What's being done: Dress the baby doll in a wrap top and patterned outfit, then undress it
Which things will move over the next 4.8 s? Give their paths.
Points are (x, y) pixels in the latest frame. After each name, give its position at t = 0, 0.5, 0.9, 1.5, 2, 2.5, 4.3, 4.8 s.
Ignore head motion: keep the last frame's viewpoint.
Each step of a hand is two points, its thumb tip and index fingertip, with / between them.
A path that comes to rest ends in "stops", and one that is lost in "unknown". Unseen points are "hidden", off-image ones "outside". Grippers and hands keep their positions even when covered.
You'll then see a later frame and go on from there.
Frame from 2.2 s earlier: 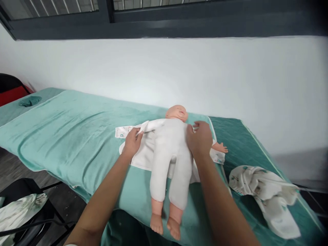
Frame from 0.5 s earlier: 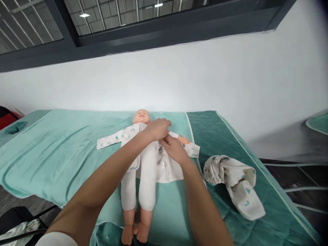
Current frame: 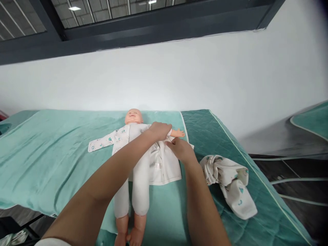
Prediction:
baby doll: (137, 156) (132, 152) (133, 151) (135, 155) (135, 155) (135, 155) (127, 150) (120, 155)
white patterned baby top: (149, 150) (147, 146) (143, 146) (137, 145) (137, 146) (132, 147) (136, 141) (137, 140)
left hand: (165, 136)/(168, 132) (159, 138)/(162, 136) (165, 139)/(160, 139) (151, 124)/(149, 126) (133, 122)/(137, 119) (112, 176)/(112, 168) (114, 132)/(121, 132) (98, 138)/(86, 135)
right hand: (167, 142)/(171, 148) (188, 130)/(177, 130) (189, 126)/(169, 129) (148, 158)/(141, 139) (151, 147)/(147, 147) (149, 158)/(152, 161) (154, 133)/(148, 134) unknown

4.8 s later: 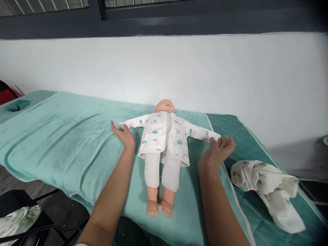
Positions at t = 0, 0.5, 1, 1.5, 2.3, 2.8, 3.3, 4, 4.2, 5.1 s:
white patterned baby pants: (268, 187) (268, 187) (268, 187) (262, 177) (226, 195) (176, 227) outside (166, 202) (167, 192) (164, 189)
left hand: (124, 125)/(112, 121) (131, 125)/(128, 119) (138, 135)/(140, 131) (141, 159)/(141, 158) unknown

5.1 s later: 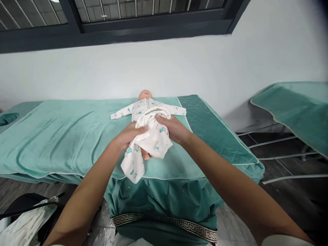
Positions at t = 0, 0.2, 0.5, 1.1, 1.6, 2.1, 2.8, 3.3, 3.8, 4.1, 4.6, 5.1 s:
white patterned baby pants: (150, 138) (151, 135) (149, 146) (152, 159) (153, 144) (157, 141) (148, 136) (146, 136) (148, 136) (147, 137) (148, 135) (147, 134)
left hand: (150, 128)/(152, 127) (150, 125)/(154, 122) (153, 131)/(155, 130) (159, 150)/(158, 151) (154, 136)/(154, 133) (154, 131)/(155, 129) (145, 129)/(146, 124) (137, 125)/(141, 123) (140, 125)/(140, 126) stops
right hand: (155, 119)/(149, 119) (159, 114)/(152, 114) (158, 140)/(153, 139) (163, 149)/(160, 146) (164, 135)/(162, 132) (167, 133)/(163, 129) (158, 126)/(157, 120) (143, 124)/(143, 126) (143, 126)/(146, 126) (145, 128)/(144, 128) (145, 122)/(145, 123) (143, 128)/(140, 126)

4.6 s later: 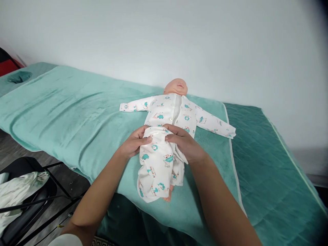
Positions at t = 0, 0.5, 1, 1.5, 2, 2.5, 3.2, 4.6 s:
white patterned baby pants: (159, 161) (158, 158) (158, 155) (159, 158) (163, 180) (161, 185) (163, 182) (158, 160)
left hand: (153, 140)/(151, 136) (151, 137)/(151, 135) (153, 141)/(152, 134) (153, 140)/(150, 136) (153, 181)/(153, 176) (146, 197)/(145, 193) (143, 176)/(142, 175) (142, 142)/(139, 149)
right hand: (163, 137)/(162, 137) (155, 147)/(152, 139) (155, 139)/(152, 136) (159, 145)/(154, 139) (157, 166)/(165, 163) (160, 173)/(171, 171) (163, 176)/(174, 170) (161, 158)/(156, 153)

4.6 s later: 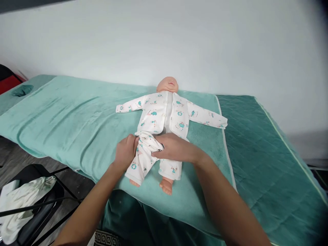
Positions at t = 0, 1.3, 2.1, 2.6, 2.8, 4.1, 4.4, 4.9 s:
baby doll: (163, 127) (163, 125) (163, 125) (163, 125) (163, 125) (162, 123) (158, 123) (157, 121)
white patterned baby top: (165, 113) (164, 112) (159, 114) (160, 108) stops
white patterned baby pants: (154, 156) (158, 156) (158, 156) (158, 156) (157, 159) (159, 142) (152, 142) (152, 143)
left hand: (137, 140)/(135, 146) (151, 129)/(149, 122) (122, 115)/(122, 115) (140, 126)/(142, 126) (146, 140)/(148, 138) (149, 109)/(147, 110) (146, 107)/(144, 108) (147, 112)/(140, 119)
right hand: (154, 152)/(150, 148) (171, 122)/(179, 123) (188, 116)/(192, 120) (189, 137)/(192, 139) (173, 146)/(174, 147) (179, 121)/(183, 130) (178, 123)/(181, 131) (168, 135)/(178, 140)

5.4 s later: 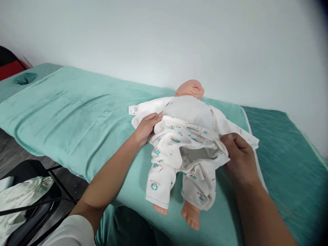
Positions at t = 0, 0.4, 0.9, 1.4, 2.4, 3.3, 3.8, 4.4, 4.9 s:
white patterned baby pants: (184, 157) (180, 155) (176, 156) (177, 156) (180, 160) (181, 156) stops
left hand: (163, 114)/(156, 123) (168, 117)/(158, 125) (163, 130)/(163, 122) (164, 128)/(164, 119) (175, 127)/(174, 124) (173, 109)/(164, 112) (167, 112)/(163, 114) (161, 126)/(164, 120) (166, 123)/(166, 119)
right hand: (219, 136)/(219, 146) (227, 124)/(218, 132) (206, 137)/(211, 134) (200, 134)/(203, 129) (205, 137)/(212, 130) (206, 107)/(211, 120) (208, 126)/(208, 127) (200, 135)/(202, 127) (200, 129)/(203, 126)

